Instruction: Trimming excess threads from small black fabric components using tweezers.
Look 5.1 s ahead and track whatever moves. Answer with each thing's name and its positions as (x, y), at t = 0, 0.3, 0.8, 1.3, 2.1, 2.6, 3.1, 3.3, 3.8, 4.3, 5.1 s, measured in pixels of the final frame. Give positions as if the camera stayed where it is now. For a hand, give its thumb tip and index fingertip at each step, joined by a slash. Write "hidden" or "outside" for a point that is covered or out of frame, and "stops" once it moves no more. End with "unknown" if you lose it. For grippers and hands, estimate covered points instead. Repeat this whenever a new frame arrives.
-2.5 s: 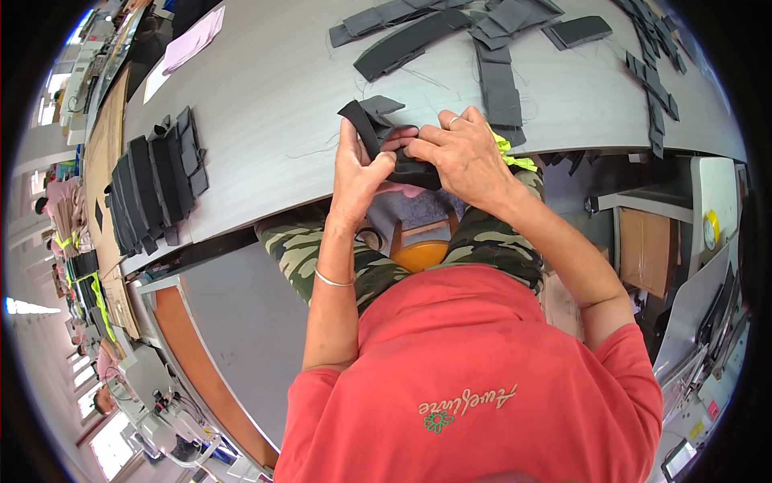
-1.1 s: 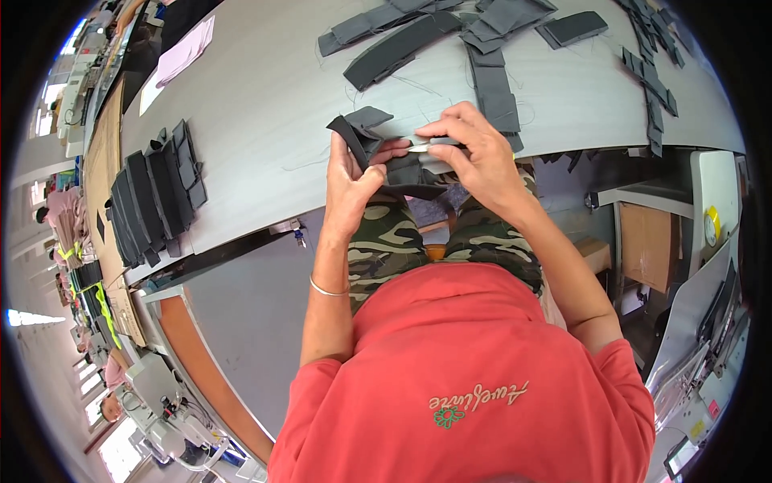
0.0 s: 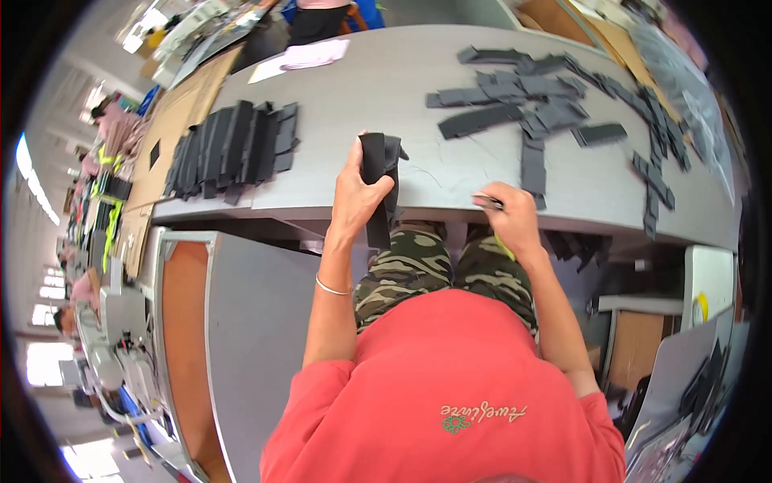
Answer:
black fabric strip: (381, 184) (345, 202) (215, 155) (227, 142) stops
black fabric strip: (533, 163) (533, 163) (526, 146) (547, 124) (498, 124) (513, 125) (505, 114) (509, 118) (479, 124) (466, 128) (474, 140)
thread snips with neon yellow ribbon: (490, 202) (517, 184) (531, 192) (555, 185) (533, 147) (510, 132) (510, 124) (522, 134) (509, 164) (505, 168) (497, 150)
black fabric strip: hidden hidden hidden (548, 119) (525, 139) stops
left hand: (389, 180)/(373, 142) (360, 192)/(349, 153) (218, 128)/(197, 132) (342, 114)/(349, 112) (481, 120)/(482, 124) (489, 125)/(490, 127) (484, 123)/(488, 131) (497, 138)/(499, 134) (471, 134)/(462, 124) (446, 122)/(451, 126) (474, 152)/(460, 140)
right hand: (484, 203)/(478, 197) (519, 189)/(511, 163) (521, 194)/(526, 168) (540, 177)/(546, 157) (524, 152)/(531, 138) (507, 131)/(511, 124) (510, 131)/(514, 124) (522, 132)/(523, 131) (506, 167)/(507, 157) (500, 171)/(503, 162) (478, 148)/(485, 126)

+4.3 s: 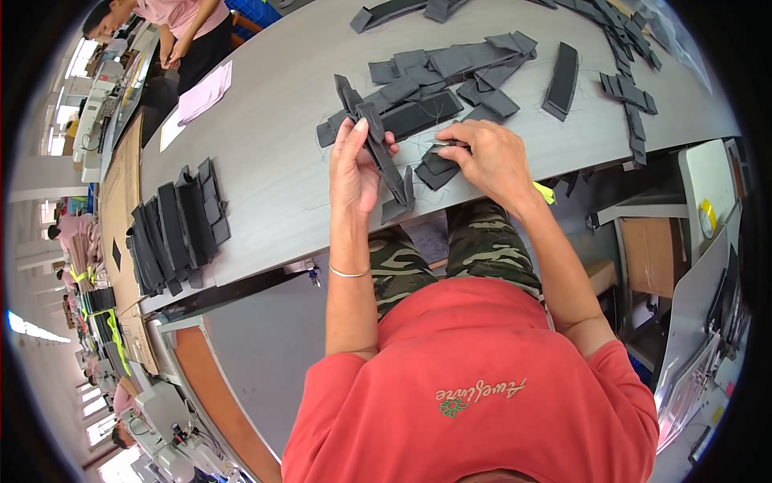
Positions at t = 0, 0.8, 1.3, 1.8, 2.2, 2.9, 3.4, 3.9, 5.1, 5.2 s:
black fabric strip: (375, 145) (396, 168) (415, 171) (414, 174) (411, 178) (412, 184) (411, 186) (399, 192) (401, 200) (399, 199)
thread snips with neon yellow ribbon: (450, 144) (432, 132) (442, 127) (435, 130) (434, 140) (429, 142) (431, 125) (420, 125) (420, 137) (432, 125)
left hand: (358, 121)/(368, 121) (405, 145)/(385, 131) (405, 163)/(393, 131) (401, 164)/(387, 131) (398, 166)/(387, 136) (403, 170)/(391, 141) (406, 174)/(397, 147) (401, 179)/(394, 147) (401, 193)/(395, 158) (402, 192)/(395, 157)
right hand: (446, 151)/(446, 138) (408, 141)/(407, 106) (424, 133)/(416, 116) (436, 138)/(427, 120) (439, 142)/(434, 128) (430, 145)/(426, 132) (430, 133)/(424, 118) (428, 127)/(409, 116) (430, 135)/(421, 124) (431, 131)/(425, 120)

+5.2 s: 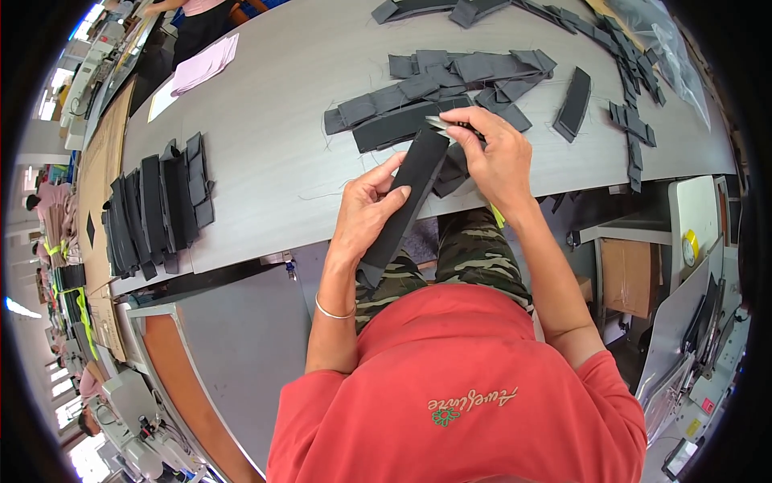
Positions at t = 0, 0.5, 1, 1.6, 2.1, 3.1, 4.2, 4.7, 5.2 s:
black fabric strip: (407, 197) (408, 180) (395, 167) (392, 161) (419, 190) (416, 160) (408, 155) stops
thread snips with neon yellow ribbon: (451, 127) (459, 141) (459, 180) (420, 187) (457, 158) (485, 140) (453, 184) (432, 193) (458, 178)
left hand: (408, 190)/(404, 154) (395, 184)/(378, 135) (382, 167)/(357, 129) (383, 164)/(357, 128) (391, 206)/(413, 159) (429, 220)/(410, 156) (434, 203)/(398, 142) (427, 205)/(393, 144) (415, 189)/(393, 148)
right hand: (449, 133)/(445, 121) (449, 145)/(445, 129) (433, 200)/(429, 177) (424, 187)/(423, 175) (437, 167)/(431, 148) (477, 144)/(476, 119) (452, 194)/(446, 170) (445, 195)/(434, 181) (445, 175)/(427, 158)

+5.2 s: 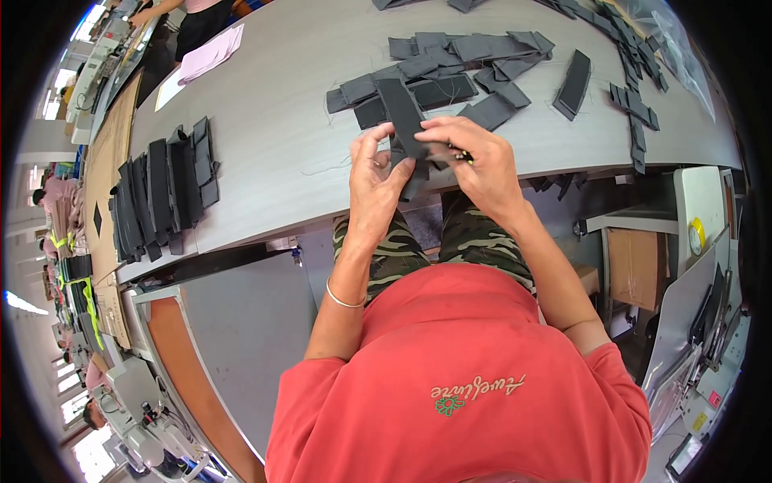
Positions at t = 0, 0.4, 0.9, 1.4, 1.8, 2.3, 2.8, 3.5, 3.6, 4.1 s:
black fabric strip: (405, 128) (414, 136) (415, 138) (405, 134) (409, 137) (407, 139) (411, 145) stops
thread snips with neon yellow ribbon: (456, 151) (478, 123) (473, 103) (446, 143) (464, 156) (447, 154) (436, 148) (421, 145) (421, 145) (430, 141)
left hand: (414, 164)/(392, 126) (402, 160)/(395, 147) (398, 161)/(396, 147) (388, 154)/(389, 135) (390, 156)/(393, 139) (391, 156)/(394, 139) (397, 162)/(398, 147) (397, 163)/(400, 149) stops
right hand: (444, 149)/(424, 131) (448, 122)/(443, 113) (452, 103)/(450, 107) (443, 147)/(436, 137) (456, 164)/(444, 151) (442, 158)/(441, 149) (435, 152)/(438, 142) (423, 152)/(426, 139) (423, 151)/(426, 139) (430, 146)/(433, 138)

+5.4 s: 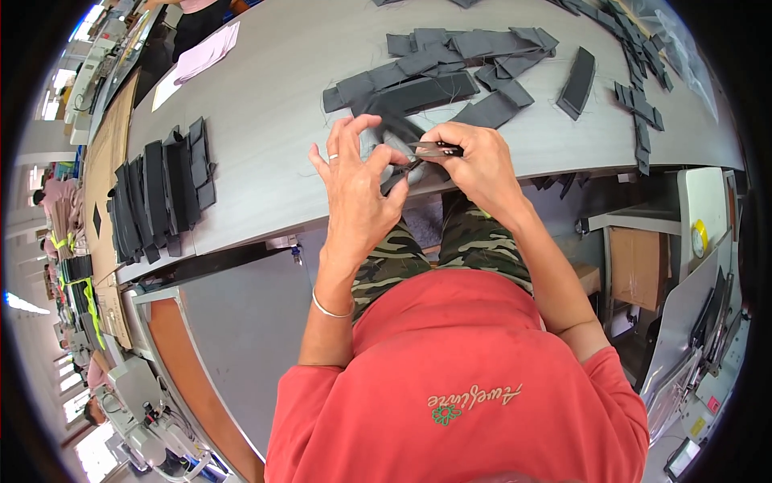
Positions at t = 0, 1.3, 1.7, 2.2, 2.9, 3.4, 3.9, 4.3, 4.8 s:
black fabric strip: (404, 151) (422, 175) (428, 178) (434, 171) (438, 143) (455, 164) (466, 161) (400, 151) (316, 191)
thread snips with neon yellow ribbon: (437, 149) (448, 137) (457, 145) (452, 169) (468, 179) (509, 164) (525, 162) (454, 139) (373, 173)
left hand: (394, 177)/(393, 163) (420, 162)/(418, 157) (427, 163)/(421, 169) (422, 162)/(417, 166) (411, 166)/(405, 165) (343, 159)/(330, 141) unknown
right hand: (439, 156)/(426, 148) (422, 145)/(422, 150) (430, 149)/(429, 145) (449, 173)/(457, 167) (444, 188)/(435, 165) (473, 155)/(469, 143) (494, 151)/(483, 138) (403, 140)/(382, 125) (339, 180)/(319, 167)

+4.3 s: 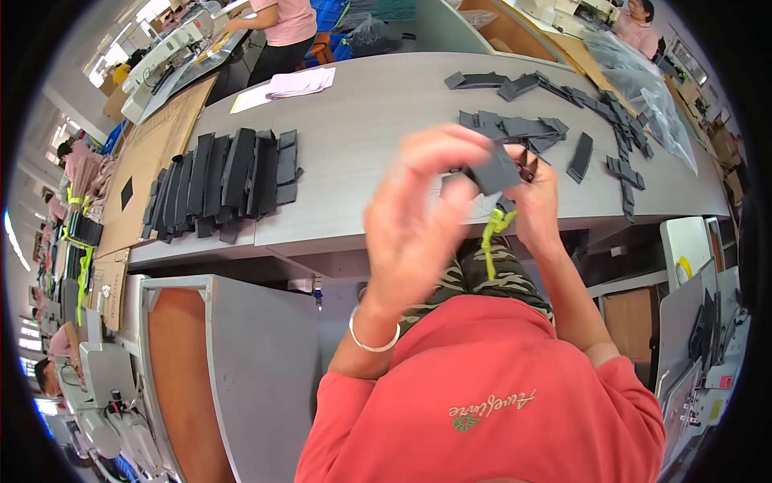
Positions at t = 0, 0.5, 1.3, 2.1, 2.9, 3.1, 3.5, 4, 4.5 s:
black fabric strip: (495, 171) (436, 187) (452, 195) (468, 198) (474, 205) (476, 201) (460, 159) (446, 178) (447, 178)
thread snips with neon yellow ribbon: (527, 167) (475, 183) (481, 169) (490, 167) (482, 180) (490, 172) (519, 157) (480, 205) (474, 214)
left hand: (469, 195)/(473, 151) (414, 176)/(429, 161) (453, 180)/(456, 176) (471, 184)/(473, 181) (483, 197)/(482, 197) (483, 192)/(484, 193) (466, 190)/(471, 179) (445, 221)/(446, 203) (447, 224)/(451, 199)
right hand: (497, 165)/(488, 154) (450, 185)/(440, 172) (483, 174)/(479, 158) (494, 172)/(489, 163) (490, 182)/(485, 175) (499, 177)/(492, 168) (515, 161)/(508, 149) (481, 207)/(476, 201) (477, 216)/(478, 212)

